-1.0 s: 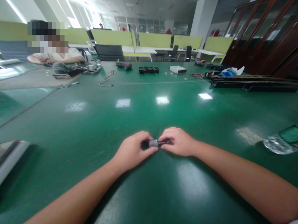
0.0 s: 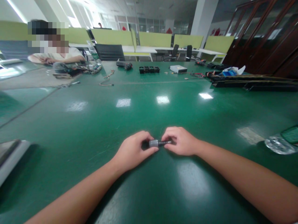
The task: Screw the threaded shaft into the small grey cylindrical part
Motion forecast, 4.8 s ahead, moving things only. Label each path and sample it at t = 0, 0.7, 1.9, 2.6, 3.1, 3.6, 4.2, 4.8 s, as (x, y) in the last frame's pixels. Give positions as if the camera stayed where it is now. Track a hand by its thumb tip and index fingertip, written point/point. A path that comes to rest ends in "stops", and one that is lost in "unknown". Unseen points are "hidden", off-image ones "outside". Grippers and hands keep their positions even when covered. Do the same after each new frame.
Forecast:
right hand: (167, 146)/(163, 144) (168, 146)/(166, 144) (169, 146)/(162, 141) (165, 147)/(159, 141) (165, 148)/(158, 141) (166, 150)/(158, 140) (160, 148)/(159, 141) (160, 148)/(157, 144)

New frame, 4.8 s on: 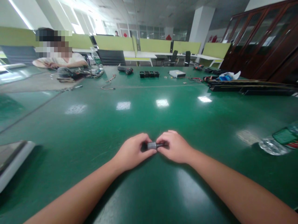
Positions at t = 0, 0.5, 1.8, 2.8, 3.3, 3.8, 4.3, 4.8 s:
right hand: (159, 149)/(157, 145) (159, 148)/(158, 146) (166, 146)/(165, 144) (166, 143)/(163, 141) (162, 149)/(156, 139) (160, 148)/(156, 141) (158, 148)/(155, 143) (159, 149)/(158, 146)

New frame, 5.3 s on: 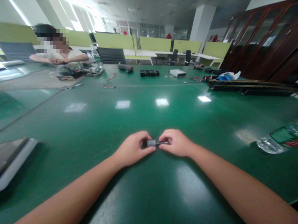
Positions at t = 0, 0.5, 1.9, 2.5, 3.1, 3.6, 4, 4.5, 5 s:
right hand: (160, 147)/(160, 144) (161, 147)/(160, 144) (172, 143)/(170, 143) (165, 147)/(157, 133) (160, 147)/(158, 142) (162, 148)/(158, 141) (161, 147)/(158, 143) stops

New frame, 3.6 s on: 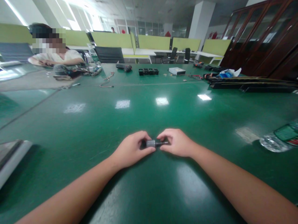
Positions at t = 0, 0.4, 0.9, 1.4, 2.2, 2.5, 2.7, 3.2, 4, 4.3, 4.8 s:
right hand: (162, 148)/(158, 141) (160, 148)/(157, 144) (160, 148)/(157, 144) (160, 147)/(159, 145) (163, 147)/(160, 145) (164, 146)/(161, 144) (165, 146)/(162, 144) (168, 145)/(165, 144) (173, 141)/(170, 140) (168, 145)/(164, 143) (165, 149)/(158, 139)

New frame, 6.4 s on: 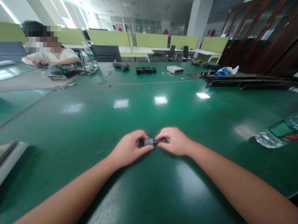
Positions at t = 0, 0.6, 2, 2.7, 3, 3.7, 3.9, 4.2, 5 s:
right hand: (158, 144)/(155, 143) (161, 144)/(156, 143) (166, 142)/(163, 141) (168, 140)/(162, 137) (165, 142)/(162, 140) (165, 143)/(153, 135) (164, 144)/(155, 136) (161, 145)/(154, 139) (158, 144)/(155, 143)

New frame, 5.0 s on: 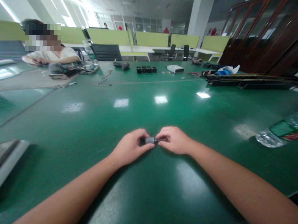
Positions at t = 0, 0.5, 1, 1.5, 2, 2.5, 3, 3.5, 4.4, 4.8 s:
right hand: (159, 143)/(156, 142) (161, 143)/(157, 142) (162, 143)/(159, 142) (162, 143)/(161, 141) (165, 142)/(163, 141) (167, 141)/(165, 140) (167, 140)/(166, 139) (165, 143)/(157, 133) (158, 146)/(156, 142) (160, 145)/(158, 142)

